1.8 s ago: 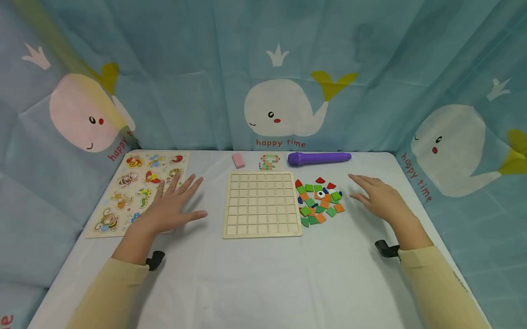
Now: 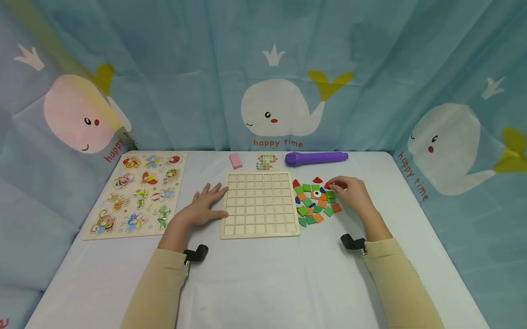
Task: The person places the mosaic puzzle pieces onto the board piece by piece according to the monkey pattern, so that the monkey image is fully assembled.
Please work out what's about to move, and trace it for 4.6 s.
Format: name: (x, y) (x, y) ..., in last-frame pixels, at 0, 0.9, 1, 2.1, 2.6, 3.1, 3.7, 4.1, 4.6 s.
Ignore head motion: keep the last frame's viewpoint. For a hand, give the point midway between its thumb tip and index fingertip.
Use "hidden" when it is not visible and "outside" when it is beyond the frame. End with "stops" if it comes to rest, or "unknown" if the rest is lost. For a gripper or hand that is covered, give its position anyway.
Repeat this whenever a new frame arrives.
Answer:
blue semicircle tile: (332, 186) (295, 189) (292, 190) (284, 192) stops
orange square tile: (307, 202) hidden hidden hidden (302, 198) (305, 195) (305, 192) (296, 188) (283, 186)
right hand: (326, 185) (292, 187) (288, 188) (289, 188) (295, 197) (299, 196) (301, 193) (292, 187) (280, 185)

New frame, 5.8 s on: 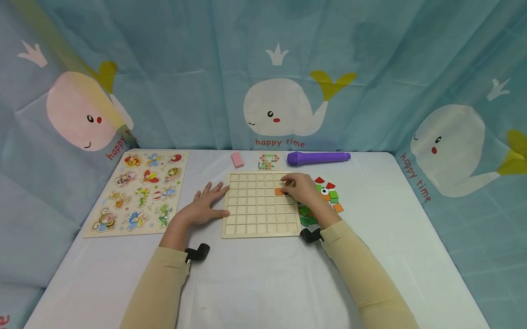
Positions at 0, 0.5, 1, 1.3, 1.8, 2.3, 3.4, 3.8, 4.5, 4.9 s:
red quarter-circle tile: (297, 181) (297, 181) (297, 181) (297, 182) (302, 176) (295, 174) (279, 181) stops
right hand: (275, 186) (291, 182) (292, 178) (292, 181) (295, 177) (289, 175) (273, 180) (272, 183) (281, 179) (293, 178)

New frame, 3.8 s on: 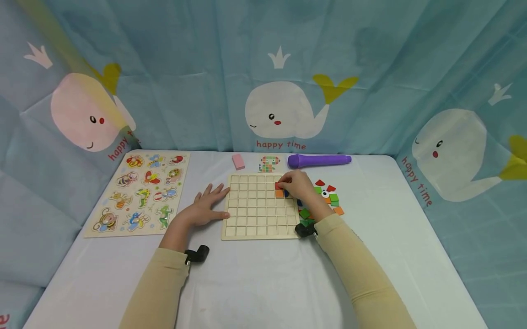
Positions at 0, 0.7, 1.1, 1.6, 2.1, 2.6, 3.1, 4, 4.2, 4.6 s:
red quarter-circle tile: (319, 183) hidden hidden hidden (319, 183) (319, 183) (319, 180) (314, 180) (310, 180) (303, 179)
right hand: (272, 185) (282, 181) (293, 180) (307, 179) (317, 182) (314, 183) (315, 182) (304, 181) (301, 179) (292, 181)

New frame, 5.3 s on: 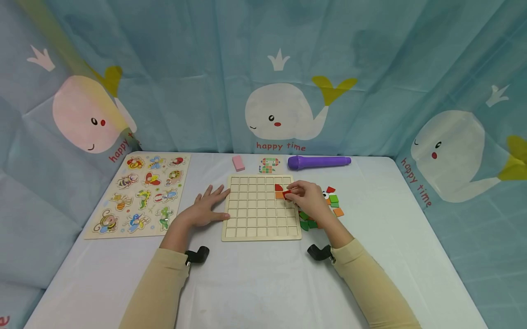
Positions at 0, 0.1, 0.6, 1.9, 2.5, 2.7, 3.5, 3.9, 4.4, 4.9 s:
red quarter-circle tile: (287, 193) (284, 195) (280, 203) stops
right hand: (280, 194) (279, 196) (276, 201) (277, 201) (298, 197) (304, 197) (308, 206) (307, 208) (309, 208) (302, 200)

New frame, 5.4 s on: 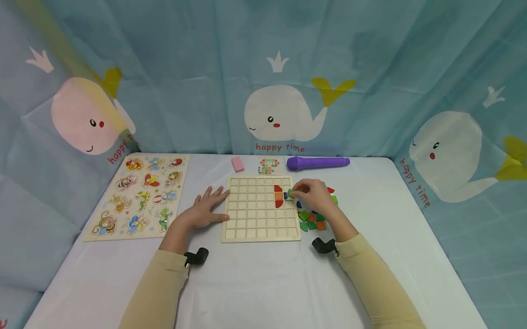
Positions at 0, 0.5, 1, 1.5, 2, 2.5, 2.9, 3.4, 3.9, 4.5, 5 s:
green square tile: (291, 194) (275, 198) (270, 202) stops
white eye tile: (324, 195) (324, 195) (324, 195) (324, 195) (324, 195) (323, 194) (323, 194) (322, 194) (320, 194) (311, 192) (295, 192)
right hand: (286, 194) (269, 198) (265, 202) (266, 200) (284, 196) (302, 195) (317, 194) (323, 198) (316, 195) (306, 193) (289, 191)

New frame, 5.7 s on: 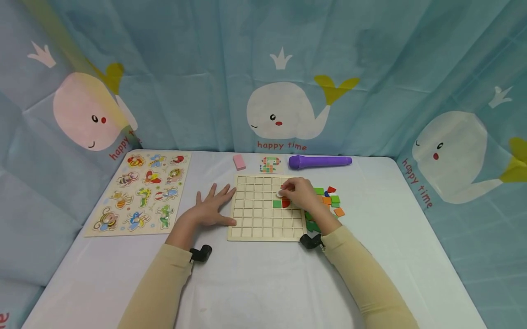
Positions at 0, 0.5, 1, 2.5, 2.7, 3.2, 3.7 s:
light green square tile: (319, 191) (319, 191) hidden (323, 190) (323, 188) (306, 184) (291, 181)
right hand: (275, 192) (271, 194) (283, 188) (319, 190) (320, 188) (303, 182) (289, 180)

